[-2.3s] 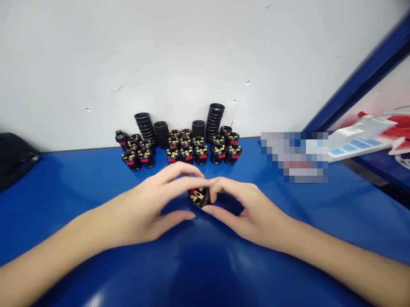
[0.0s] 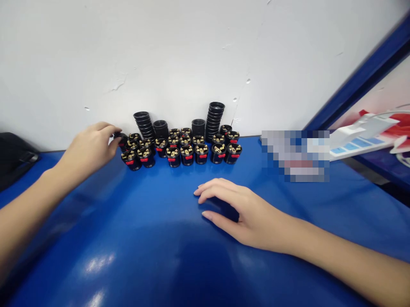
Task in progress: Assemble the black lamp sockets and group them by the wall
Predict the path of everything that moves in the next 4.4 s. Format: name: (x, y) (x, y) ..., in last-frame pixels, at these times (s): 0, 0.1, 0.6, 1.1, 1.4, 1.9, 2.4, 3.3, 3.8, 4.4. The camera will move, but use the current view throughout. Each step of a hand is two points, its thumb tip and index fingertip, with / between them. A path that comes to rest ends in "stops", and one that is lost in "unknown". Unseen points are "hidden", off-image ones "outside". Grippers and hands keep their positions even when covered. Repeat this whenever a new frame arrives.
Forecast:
black lamp socket body with red switch: (123, 142) (119, 145) (133, 181) (198, 190) (198, 191) (197, 193) (196, 191) (194, 194) stops
black threaded socket ring: hidden hidden (140, 185) (206, 192) (210, 192) (209, 193) stops
black domed socket cap: (119, 136) (114, 138) (126, 176) (188, 185) (183, 188) (183, 193) (181, 191) (178, 196) stops
left hand: (121, 136)/(121, 131) (121, 137)/(116, 136) (126, 180)/(137, 172) (192, 195)/(199, 180) (195, 200)/(198, 179) (193, 198)/(197, 190) (195, 193)/(195, 189) (194, 198)/(195, 188) stops
right hand: (207, 215)/(201, 209) (207, 214)/(201, 209) (207, 212)/(202, 207) (205, 203)/(198, 181) (205, 201)/(203, 185) (205, 202)/(202, 189) (205, 207)/(201, 180) (208, 203)/(204, 180) (210, 204)/(204, 174) (207, 203)/(204, 175)

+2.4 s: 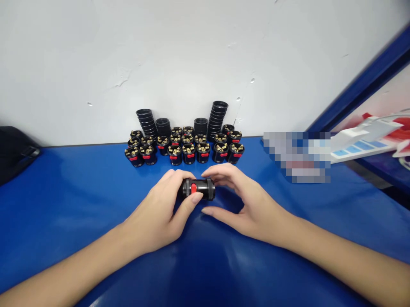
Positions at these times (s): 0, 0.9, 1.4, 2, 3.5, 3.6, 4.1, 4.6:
right hand: (207, 205)/(204, 178) (210, 202)/(207, 178) (212, 202)/(207, 173) (209, 201)/(206, 173) (208, 201)/(205, 175) (210, 197)/(206, 178) stops

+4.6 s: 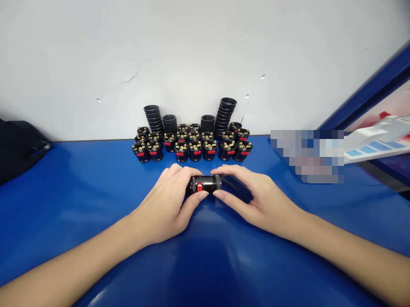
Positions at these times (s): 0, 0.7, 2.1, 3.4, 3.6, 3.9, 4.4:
black lamp socket body with red switch: (206, 184) (206, 185) (201, 178) (206, 206) (206, 206) (207, 212) (208, 211)
black threaded socket ring: (218, 183) (219, 185) (225, 178) (216, 187) (197, 162) (159, 126) (166, 116)
black domed socket cap: (192, 185) (191, 184) (181, 178) (201, 192) (205, 195) (208, 201) (208, 202)
left hand: (202, 191)/(203, 183) (201, 189)/(203, 182) (195, 176)/(194, 178) (204, 194)/(213, 192) (186, 172)/(194, 168) (169, 124)/(170, 126) (169, 111)/(169, 116)
right hand: (216, 192)/(212, 177) (214, 199)/(209, 174) (224, 191)/(218, 178) (218, 207)/(218, 164) (211, 216)/(205, 173) (210, 219)/(201, 192) (211, 219)/(203, 201)

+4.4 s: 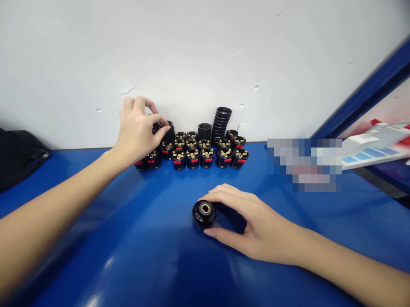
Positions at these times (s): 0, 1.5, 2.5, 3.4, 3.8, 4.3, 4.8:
black lamp socket body with red switch: (204, 223) (212, 207) (215, 204) (214, 197) (207, 194) (215, 197) (211, 202)
black domed socket cap: (204, 212) hidden hidden hidden (183, 160) (143, 105) (149, 116)
left hand: (166, 121)/(166, 125) (198, 184)/(189, 216) (201, 184)/(190, 211) (197, 178)/(190, 206) (192, 169)/(181, 148) (154, 109)/(148, 109) (155, 118)/(150, 117)
right hand: (208, 230)/(199, 212) (214, 214)/(198, 199) (222, 211)/(222, 226) (230, 200)/(229, 221) (214, 205)/(229, 206) (218, 211)/(212, 174) (218, 213)/(209, 181)

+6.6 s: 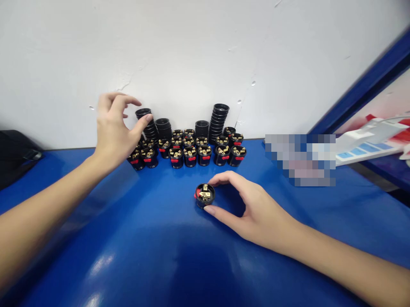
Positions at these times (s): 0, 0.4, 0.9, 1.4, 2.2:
black lamp socket body with red switch: (204, 196) (200, 195) (168, 171) (164, 159) (163, 159)
left hand: (149, 118)/(141, 105) (193, 200)/(213, 186) (164, 182)/(183, 167) (160, 163)/(171, 152) (201, 228)/(198, 184)
right hand: (209, 204)/(210, 187) (214, 198)/(206, 193) (213, 202)/(206, 197) (213, 203)/(205, 196) (210, 212)/(203, 181)

